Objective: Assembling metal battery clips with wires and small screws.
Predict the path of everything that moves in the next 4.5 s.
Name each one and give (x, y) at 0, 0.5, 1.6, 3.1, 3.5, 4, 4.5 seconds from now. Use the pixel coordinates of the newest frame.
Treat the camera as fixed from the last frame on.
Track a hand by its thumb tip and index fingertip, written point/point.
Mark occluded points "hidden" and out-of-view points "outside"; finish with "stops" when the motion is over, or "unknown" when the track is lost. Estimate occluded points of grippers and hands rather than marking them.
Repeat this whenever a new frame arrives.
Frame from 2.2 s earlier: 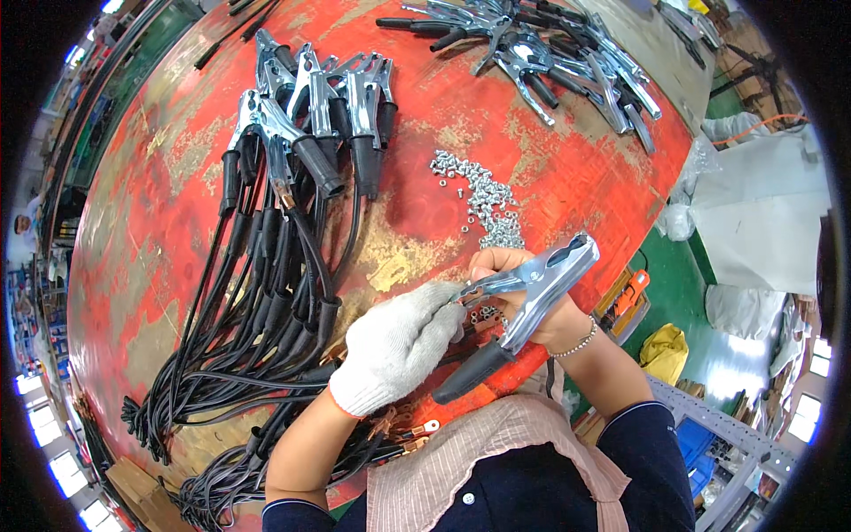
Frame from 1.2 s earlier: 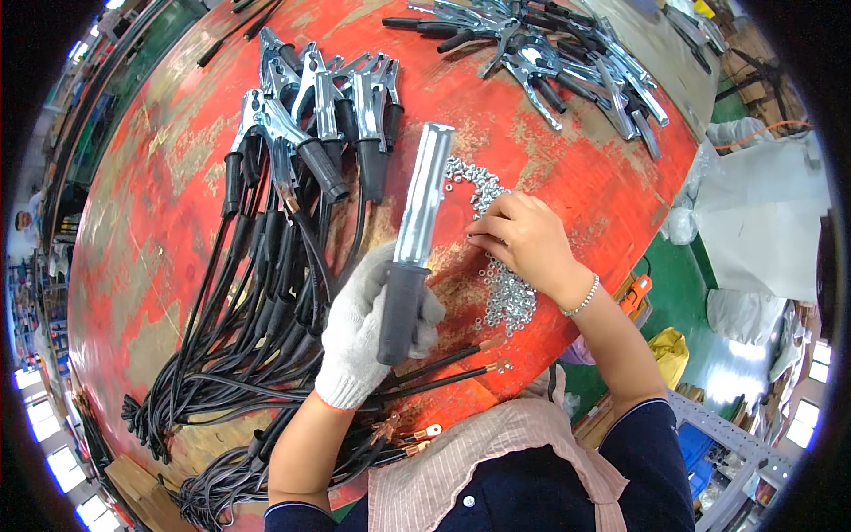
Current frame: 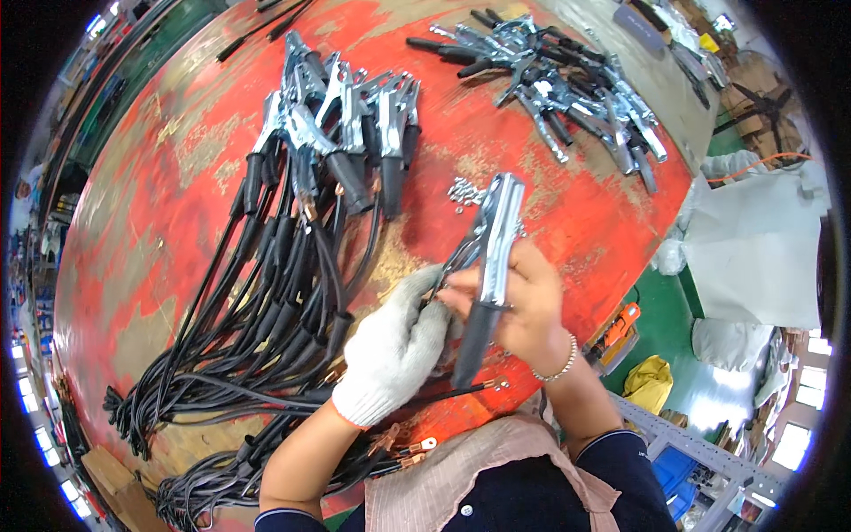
silver battery clamp with black grip: (491, 266) (492, 266) (289, 138) hidden hidden hidden hidden
silver battery clamp with black grip: hidden hidden (559, 90) (610, 261) (620, 267) (616, 275) (582, 297)
black cable with copper lug: hidden hidden hidden (331, 413) (342, 407) (353, 395) (342, 379)
left hand: (435, 307)/(437, 271) (434, 308)/(435, 271) (289, 198)/(265, 169) (431, 379)/(418, 355) (448, 363)/(439, 352) (455, 341)/(446, 321) (450, 341)/(453, 317)
right hand: (448, 300)/(451, 281) (451, 303)/(454, 277) (528, 132)/(546, 98) (628, 270)/(627, 244) (638, 284)/(628, 241) (646, 290)/(626, 241) (608, 315)/(582, 253)

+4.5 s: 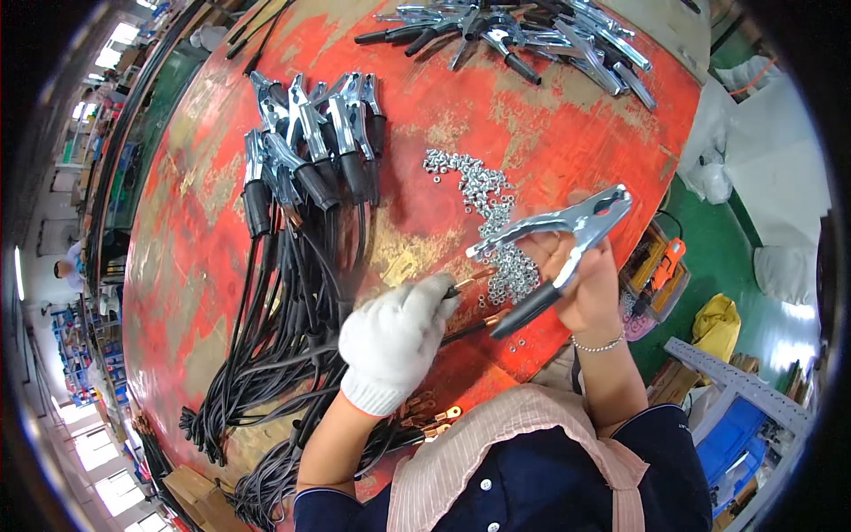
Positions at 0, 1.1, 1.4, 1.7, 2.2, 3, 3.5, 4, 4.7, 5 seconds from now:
silver battery clamp with black grip: (569, 239) (542, 286) (521, 263) (509, 255) (518, 264) (438, 239) (413, 227) (448, 222) stops
black cable with copper lug: (319, 350) (331, 352) (342, 359) (339, 359) (339, 362) (327, 373) stops
left hand: (442, 307)/(439, 283) (462, 294)/(449, 296) (458, 297)/(463, 283) (453, 293)/(460, 286) (457, 302)/(461, 293) (419, 281)/(410, 244) (405, 273)/(405, 239) (418, 279)/(408, 238) stops
right hand: (597, 254)/(565, 191) (549, 307)/(540, 236) (530, 161)/(492, 162) (462, 186)/(469, 179) (472, 262)/(478, 263) (467, 187)/(460, 177) (446, 178)/(447, 173) (436, 265)/(429, 248) (432, 269)/(425, 245) (435, 274)/(419, 253)

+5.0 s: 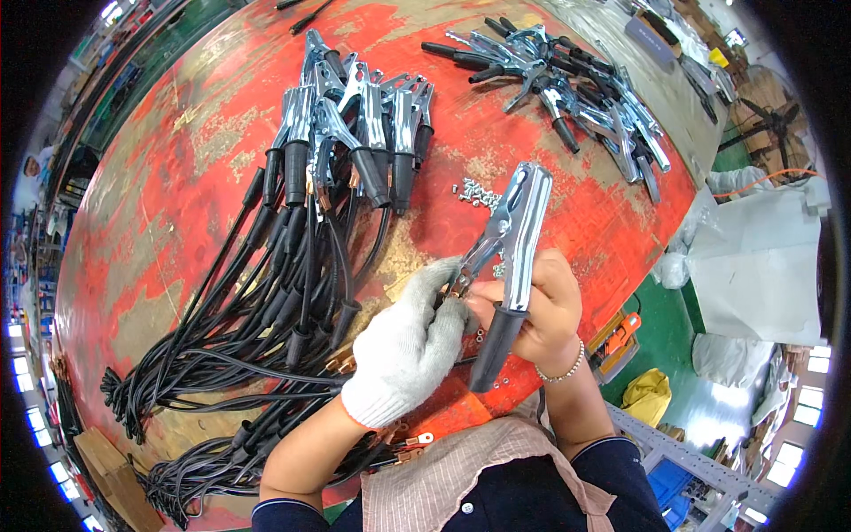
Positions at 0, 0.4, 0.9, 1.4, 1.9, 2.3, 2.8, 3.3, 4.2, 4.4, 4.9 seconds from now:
silver battery clamp with black grip: (513, 259) (512, 260) (502, 239) (309, 120) (298, 141) stops
silver battery clamp with black grip: hidden hidden hidden hidden hidden (636, 310) (600, 318) (604, 305) (555, 336) stops
black cable with copper lug: (323, 380) (324, 380) (303, 371) hidden hidden hidden hidden hidden hidden hidden hidden
black cable with copper lug: hidden hidden hidden (364, 388) (332, 389) (327, 378) (291, 365) (314, 390) (321, 390) (322, 388) (332, 383)
left hand: (454, 305)/(451, 262) (455, 306)/(452, 260) (430, 289)/(426, 236) (318, 161)/(281, 150) (455, 359)/(440, 354) (463, 335)/(449, 336) (433, 272)/(427, 262) (471, 315)/(465, 317) (479, 339)/(462, 342) (481, 340)/(463, 342) (482, 339)/(484, 329)
right hand: (468, 302)/(471, 279) (476, 313)/(478, 290) (490, 286)/(510, 285) (550, 97)/(533, 80) (652, 68)/(651, 62) (649, 269)/(629, 258) (612, 313)/(599, 271) (609, 342)/(606, 295) (575, 353)/(578, 296) (575, 357)/(577, 297) (509, 264)/(518, 251)

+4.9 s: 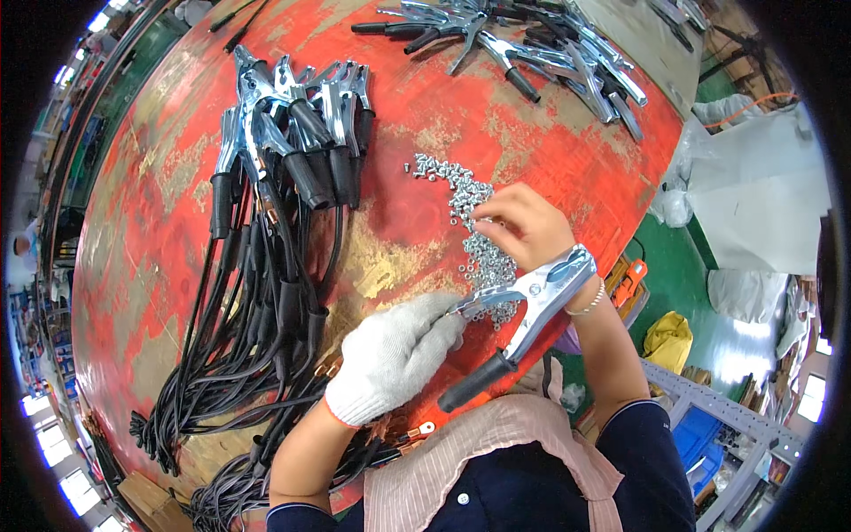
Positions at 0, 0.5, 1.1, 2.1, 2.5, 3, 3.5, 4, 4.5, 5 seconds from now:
silver battery clamp with black grip: (532, 306) (530, 304) (531, 313) (424, 236) (428, 221) (432, 227) (435, 226) (461, 226) (457, 229) (441, 223)
black cable with copper lug: (308, 392) (307, 394) (306, 395) hidden hidden hidden hidden (294, 406) (288, 406) hidden
left hand: (451, 324)/(456, 312) (451, 326)/(457, 312) (459, 334)/(460, 320) (395, 280)/(402, 255) (402, 271)/(405, 241) (406, 272)/(413, 243) (406, 272)/(413, 244) (406, 288)/(406, 248) (401, 286)/(402, 248) (396, 279)/(391, 243)
right hand: (474, 236)/(483, 220) (462, 226)/(472, 220) (479, 299)/(475, 303) (458, 234)/(467, 228) (426, 265)/(431, 250) (438, 261)/(427, 244) (423, 263)/(431, 243) (420, 274)/(421, 256) (427, 270)/(428, 254) (409, 270)/(415, 251)

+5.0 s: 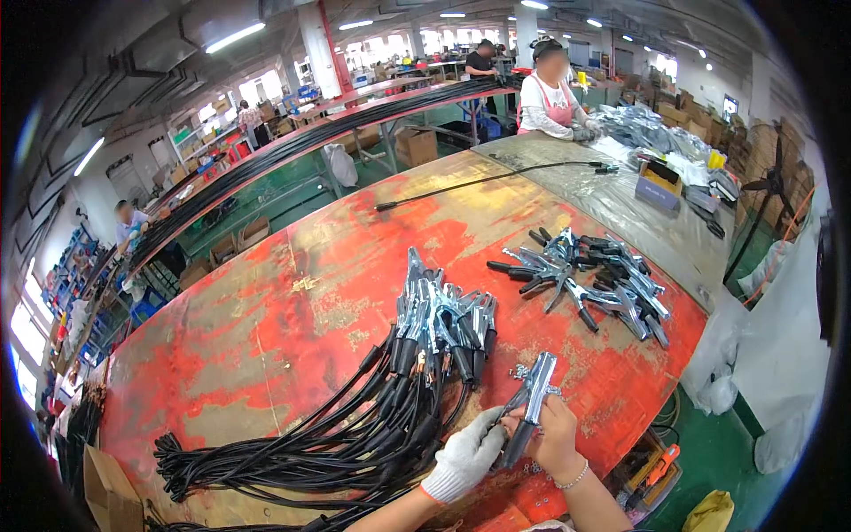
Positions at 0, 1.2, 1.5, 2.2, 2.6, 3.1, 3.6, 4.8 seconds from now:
silver battery clamp with black grip: (532, 402) (543, 411) (543, 412) (546, 415) (549, 417) (514, 356) (477, 344) (483, 373)
black cable with copper lug: hidden (401, 490) (401, 490) (403, 490) (404, 489) (412, 473) (418, 460) (408, 476)
pile of small silver nuts and screws: (525, 373) (525, 373) (525, 373) (525, 373) (525, 373) (525, 373) (525, 373) (543, 398)
bundle of black cables with silver clamps: (406, 391) (406, 391) (406, 391) (406, 391) (406, 391) (406, 391) (406, 391) (386, 386)
left hand: (498, 430)/(498, 411) (501, 434)/(504, 413) (501, 434)/(504, 414) (503, 436)/(509, 415) (506, 437)/(510, 413) (471, 392)/(474, 368) (345, 357)/(328, 347) (371, 348)/(355, 344)
right hand: (508, 425)/(515, 414) (511, 428)/(519, 415) (512, 427)/(519, 413) (523, 444)/(519, 424) (524, 445)/(524, 426) (525, 344)/(502, 349) (490, 346)/(481, 343) (537, 405)/(542, 382)

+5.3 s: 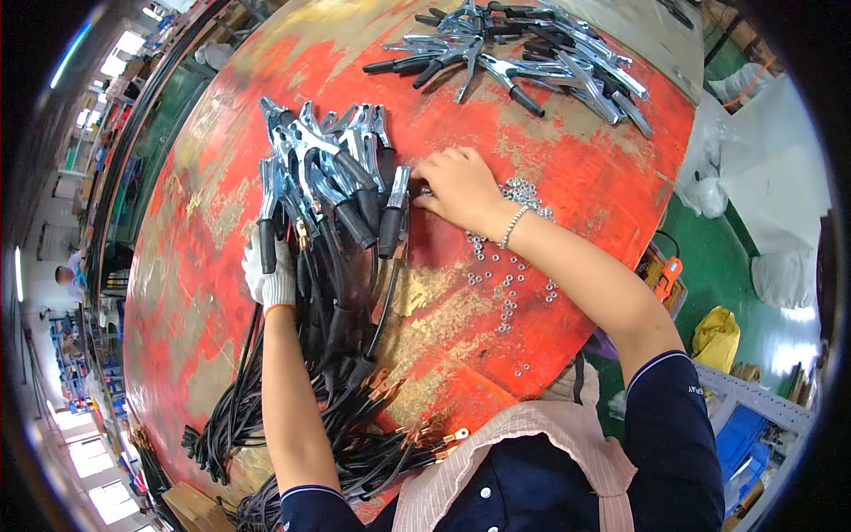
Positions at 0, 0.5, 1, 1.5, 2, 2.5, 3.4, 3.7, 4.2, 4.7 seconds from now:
bundle of black cables with silver clamps: (311, 266) (316, 268) (316, 268) (316, 268) (316, 268) (316, 268) (316, 268) (316, 268) (354, 282) (366, 267)
left hand: (271, 233)/(260, 235) (273, 225)/(261, 232) (278, 224)/(257, 244) (273, 225)/(261, 239) (273, 228)/(258, 242) (266, 232)/(257, 249) (290, 245)/(278, 238) (304, 267)/(290, 262) (297, 255)/(296, 252) (300, 199)/(293, 191)
right hand: (421, 198)/(420, 178) (461, 260)/(460, 247) (516, 293)/(516, 285) (508, 289)/(505, 282) (524, 380)/(519, 374) (504, 278)/(504, 267) (437, 366)/(440, 297) (626, 280)/(632, 269) (630, 271)/(633, 262) (635, 264)/(634, 256)

